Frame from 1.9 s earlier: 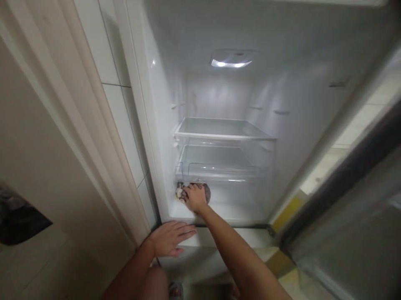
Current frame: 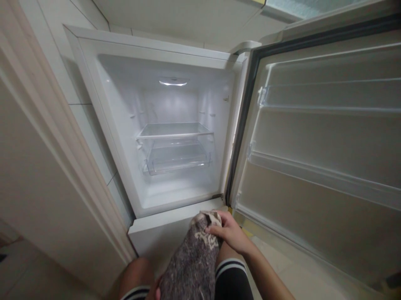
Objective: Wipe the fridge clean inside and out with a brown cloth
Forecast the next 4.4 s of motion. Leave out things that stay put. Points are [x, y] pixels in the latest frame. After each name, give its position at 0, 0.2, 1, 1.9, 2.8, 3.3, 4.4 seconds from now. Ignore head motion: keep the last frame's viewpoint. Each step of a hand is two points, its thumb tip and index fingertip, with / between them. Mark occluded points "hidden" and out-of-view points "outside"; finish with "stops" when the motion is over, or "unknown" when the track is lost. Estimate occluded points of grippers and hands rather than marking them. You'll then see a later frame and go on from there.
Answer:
brown patterned cloth: [191, 263] [195, 256] [180, 263] [166, 253] [157, 261] [155, 262] hidden
left hand: [156, 283]/[163, 256] [163, 270]/[163, 252] [146, 248]/[147, 237] [131, 248]/[136, 232] [111, 268]/[130, 251] [126, 244]/[125, 245] unknown
right hand: [205, 229]/[204, 225] [213, 213]/[208, 217] [207, 228]/[201, 208] [207, 216]/[203, 205] [192, 261]/[187, 229] [187, 222]/[197, 226] [194, 207]/[189, 202]

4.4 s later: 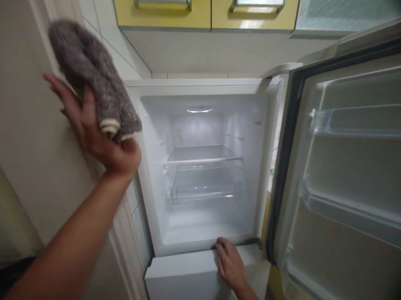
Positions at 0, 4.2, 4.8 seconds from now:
right hand: [221, 253]/[215, 243] [242, 262]/[239, 249] [238, 240]/[230, 230]

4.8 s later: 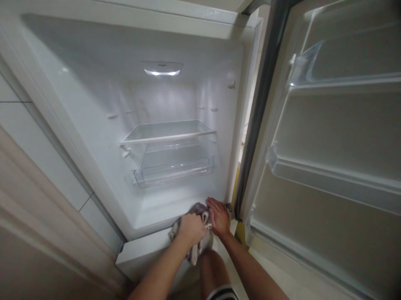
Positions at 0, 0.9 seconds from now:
brown patterned cloth: [195, 229] [129, 223]
left hand: [204, 224]/[198, 224] [138, 214]/[133, 212]

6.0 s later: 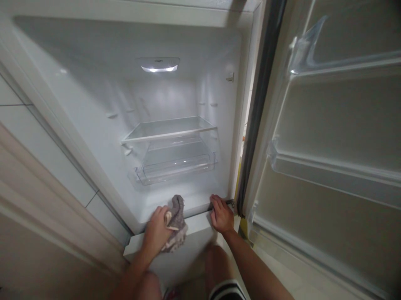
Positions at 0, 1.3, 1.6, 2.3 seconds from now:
brown patterned cloth: [175, 224] [183, 225] [185, 220] [167, 228]
left hand: [172, 222]/[172, 213] [179, 226]/[186, 213] [188, 219]/[193, 207] [163, 227]/[173, 213]
right hand: [214, 210]/[209, 197] [220, 238]/[213, 227] [229, 273]/[226, 274] [207, 252]/[199, 241]

